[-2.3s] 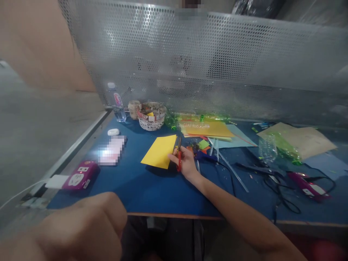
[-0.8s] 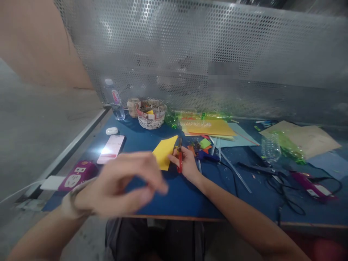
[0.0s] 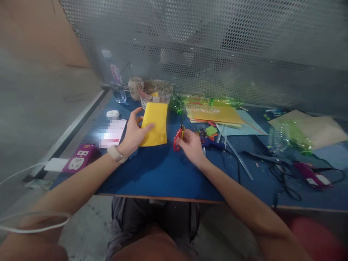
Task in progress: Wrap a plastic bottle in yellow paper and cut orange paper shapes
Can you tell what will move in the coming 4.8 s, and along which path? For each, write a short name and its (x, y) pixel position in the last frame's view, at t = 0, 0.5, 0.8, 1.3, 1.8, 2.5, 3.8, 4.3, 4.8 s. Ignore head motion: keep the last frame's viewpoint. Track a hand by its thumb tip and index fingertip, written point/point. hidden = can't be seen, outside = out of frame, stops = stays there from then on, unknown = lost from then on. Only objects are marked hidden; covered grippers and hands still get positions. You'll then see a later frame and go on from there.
yellow paper sheet: (154, 124) (154, 125) (160, 132) (160, 130) (161, 130) (166, 138) (175, 140) stops
red and yellow scissors: (178, 138) (179, 123) (185, 126) stops
clear empty plastic bottle: hidden hidden (196, 110) (195, 109) (184, 109) (179, 111) (177, 124) (176, 123) (179, 123)
left hand: (155, 125)/(143, 110) (155, 126)/(142, 101) (159, 131)/(153, 110) (157, 126)/(153, 113) (158, 124)/(149, 112) (166, 137)/(166, 134) (166, 152)/(169, 135) (160, 145)/(170, 137) (163, 149)/(171, 130)
right hand: (173, 137)/(178, 136) (183, 123)/(180, 120) (195, 113)/(193, 106) (193, 117)/(186, 107) (178, 134)/(176, 121) (173, 143)/(169, 123) (168, 149)/(172, 128) (166, 148)/(171, 128) (165, 149)/(172, 124)

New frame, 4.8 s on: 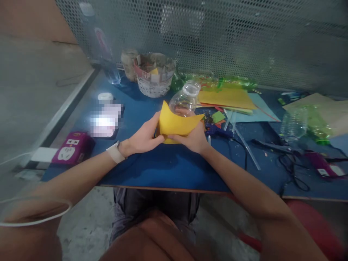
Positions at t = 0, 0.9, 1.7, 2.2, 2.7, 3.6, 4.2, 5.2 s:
yellow paper sheet: (178, 125) (187, 117) (180, 115) (173, 108) (172, 107) (176, 110) (172, 105) (167, 101)
clear empty plastic bottle: (183, 106) (196, 99) (192, 107) (188, 113) (279, 75) (239, 82) (265, 67) (260, 77)
left hand: (164, 137)/(172, 115) (172, 141)/(178, 119) (173, 139)/(176, 127) (170, 130)/(167, 131) (166, 124)/(167, 123) (170, 128)/(169, 128) (168, 125)/(168, 122) (164, 120)/(166, 117)
right hand: (166, 138)/(174, 108) (172, 128)/(177, 115) (169, 136)/(177, 109) (170, 135)/(178, 109) (254, 80)/(255, 79) (221, 90)/(232, 86) (224, 93)/(236, 78) (270, 77)/(239, 87)

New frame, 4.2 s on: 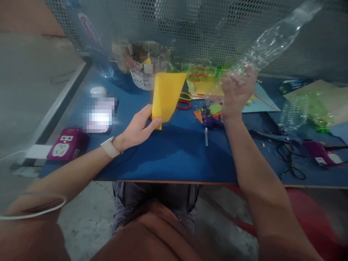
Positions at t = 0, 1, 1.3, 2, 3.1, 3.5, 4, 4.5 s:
yellow paper sheet: (166, 97) (161, 93) (162, 93) (162, 95) (163, 97) (162, 93) (162, 93) (168, 94)
clear empty plastic bottle: (264, 51) (259, 63) (249, 69) (179, 114) (177, 102) (178, 107) (181, 116) (181, 105)
left hand: (162, 117)/(163, 115) (158, 112)/(161, 109) (159, 114)/(161, 110) (165, 125)/(169, 109) (158, 117)/(169, 112) (161, 120)/(167, 119) (161, 123)/(154, 125) (160, 122)/(163, 119)
right hand: (221, 82)/(234, 66) (269, 61)/(236, 75) (252, 69)/(231, 83) (181, 143)/(165, 118) (175, 128)/(167, 99) (171, 132)/(167, 102) (174, 145)/(165, 112) (175, 127)/(171, 101)

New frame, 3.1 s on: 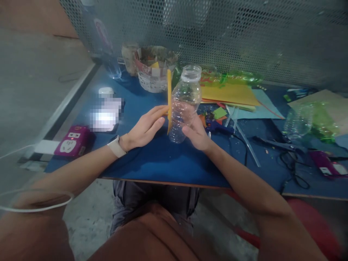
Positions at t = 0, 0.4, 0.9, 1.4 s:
clear empty plastic bottle: (184, 105) (183, 110) (187, 119) (187, 108)
left hand: (164, 119)/(174, 115) (166, 122)/(172, 121) (166, 125)/(159, 126) (165, 124)/(168, 121)
right hand: (180, 131)/(173, 102) (176, 134)/(173, 105) (179, 147)/(171, 114) (180, 129)/(177, 104)

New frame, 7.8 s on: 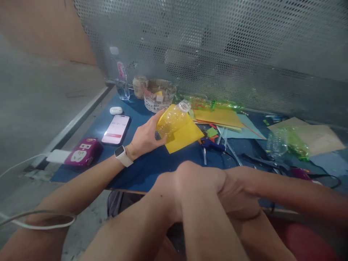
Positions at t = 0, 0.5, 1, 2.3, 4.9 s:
yellow paper sheet: (182, 132) (181, 132) (172, 117) (173, 133) (182, 149)
clear empty plastic bottle: (173, 120) (173, 120) (169, 113) (179, 117) (191, 134)
left hand: (164, 135)/(163, 111) (164, 135)/(162, 111) (166, 135)/(161, 109) (168, 138)/(160, 135) (175, 161)/(178, 120)

